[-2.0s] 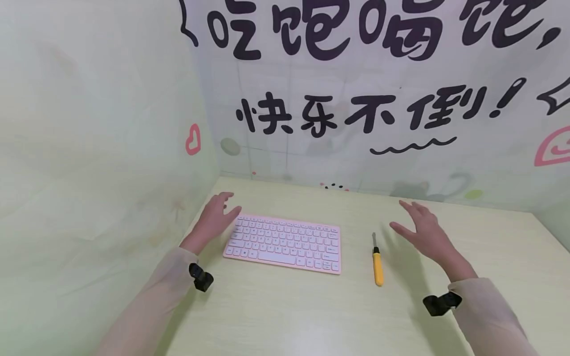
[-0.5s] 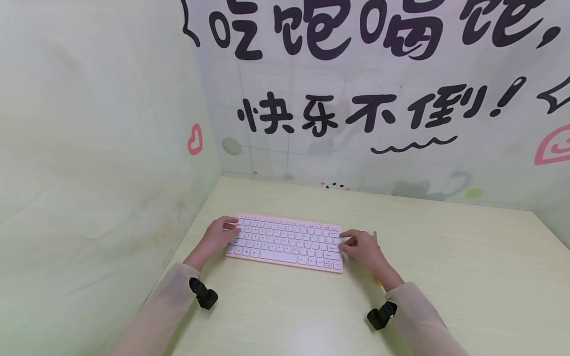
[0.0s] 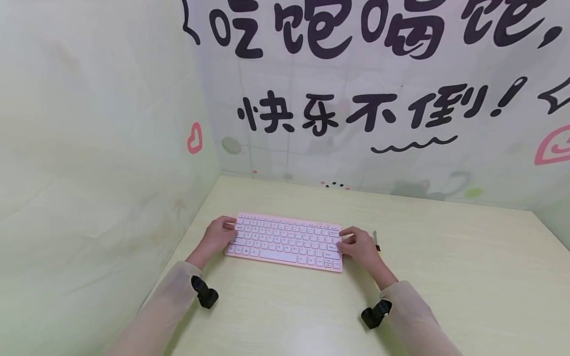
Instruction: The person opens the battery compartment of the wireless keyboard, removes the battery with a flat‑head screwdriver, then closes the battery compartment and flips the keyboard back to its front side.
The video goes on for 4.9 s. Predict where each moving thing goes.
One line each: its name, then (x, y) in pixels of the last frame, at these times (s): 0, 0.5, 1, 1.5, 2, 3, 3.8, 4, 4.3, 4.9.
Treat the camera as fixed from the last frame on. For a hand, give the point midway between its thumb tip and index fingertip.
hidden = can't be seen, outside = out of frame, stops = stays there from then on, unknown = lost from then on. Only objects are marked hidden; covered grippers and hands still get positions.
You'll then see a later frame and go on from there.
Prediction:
pink wireless keyboard: (287, 241) (285, 241) (285, 242) (285, 239) (287, 232) (292, 227) (293, 223) (292, 221) (291, 220) (289, 215)
left hand: (236, 228) (235, 229) (235, 229) (234, 227) (232, 218) (237, 210) (238, 199) (236, 196) (237, 193) (237, 185)
right hand: (340, 241) (341, 242) (340, 241) (339, 239) (343, 232) (349, 228) (350, 228) (348, 227) (346, 228) (340, 230)

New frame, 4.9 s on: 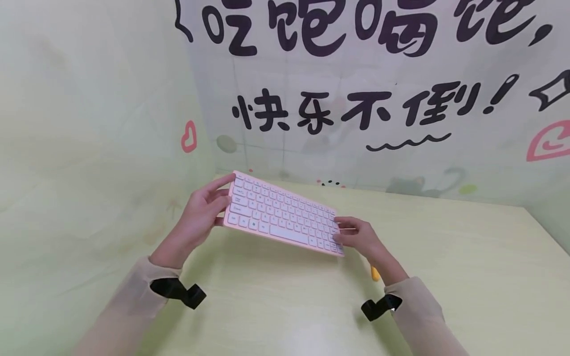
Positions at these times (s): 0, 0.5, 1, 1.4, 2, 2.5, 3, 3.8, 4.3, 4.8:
pink wireless keyboard: (284, 214) (280, 213) (278, 210) (277, 210) (279, 208) (280, 202) (282, 198) (289, 192) (302, 191) (307, 188)
left hand: (232, 184) (231, 183) (232, 181) (238, 180) (241, 180) (246, 177) (259, 175) (285, 169) (301, 157) (312, 150)
right hand: (336, 229) (321, 229) (294, 243) (291, 243) (293, 239) (299, 230) (304, 229) (311, 227) (317, 221) (321, 217)

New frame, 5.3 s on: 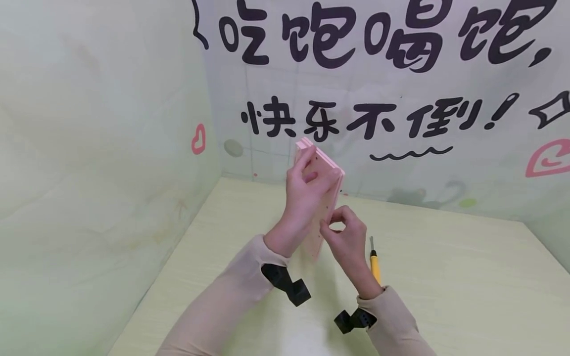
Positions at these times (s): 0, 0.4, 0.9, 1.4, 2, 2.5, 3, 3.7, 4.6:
pink wireless keyboard: (315, 195) (317, 196) (324, 193) (329, 190) (332, 187) (333, 190) (332, 192) (328, 194) (319, 201)
small pink battery cover: hidden hidden hidden hidden (342, 140) (346, 142) (350, 147) (349, 149) (350, 164)
left hand: (327, 157) (331, 161) (329, 177) (312, 196) (296, 217) (283, 225) (280, 223) (270, 220) (257, 216)
right hand: (328, 222) (328, 221) (334, 217) (338, 214) (347, 208) (348, 206) (350, 207) (351, 206) (381, 203)

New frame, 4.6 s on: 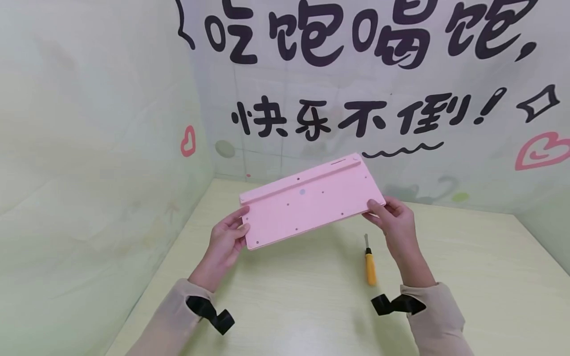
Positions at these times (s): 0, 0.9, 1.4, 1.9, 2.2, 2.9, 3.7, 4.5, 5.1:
pink wireless keyboard: (311, 201) (303, 223) (294, 231) (289, 238) (288, 241) (284, 244) stops
small pink battery cover: (341, 162) (343, 199) (335, 214) (328, 222) (326, 225) (322, 229) stops
left hand: (249, 217) (245, 219) (241, 220) (236, 225) (236, 227) (235, 233) (235, 236) (245, 223) (273, 217)
right hand: (372, 201) (366, 220) (353, 235) (345, 243) (343, 246) (339, 250) stops

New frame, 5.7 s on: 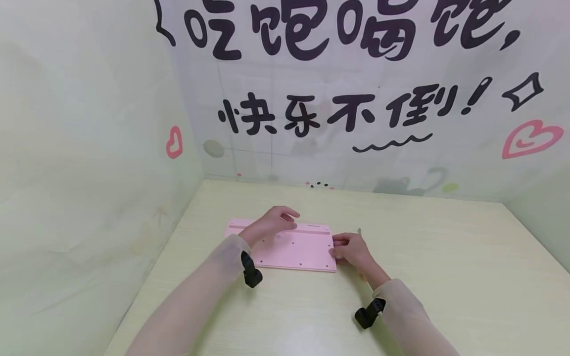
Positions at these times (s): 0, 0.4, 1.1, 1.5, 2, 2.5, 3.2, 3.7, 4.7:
left hand: (298, 221) (309, 226) (314, 229) stops

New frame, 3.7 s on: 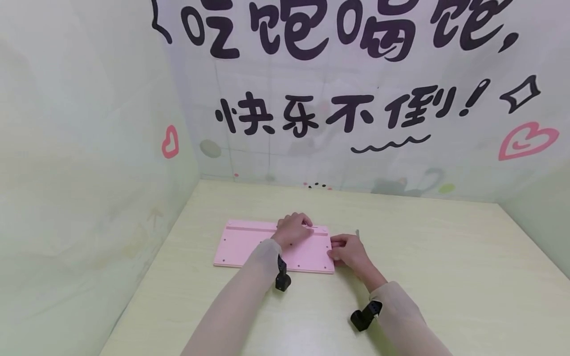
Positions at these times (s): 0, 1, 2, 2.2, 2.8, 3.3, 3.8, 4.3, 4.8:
small pink battery cover: (314, 229) (315, 229) (315, 228) (315, 228) (311, 224) (306, 220) (299, 218) stops
left hand: (314, 230) (314, 230) (310, 228) (310, 228) (306, 223) (301, 218) (294, 216) stops

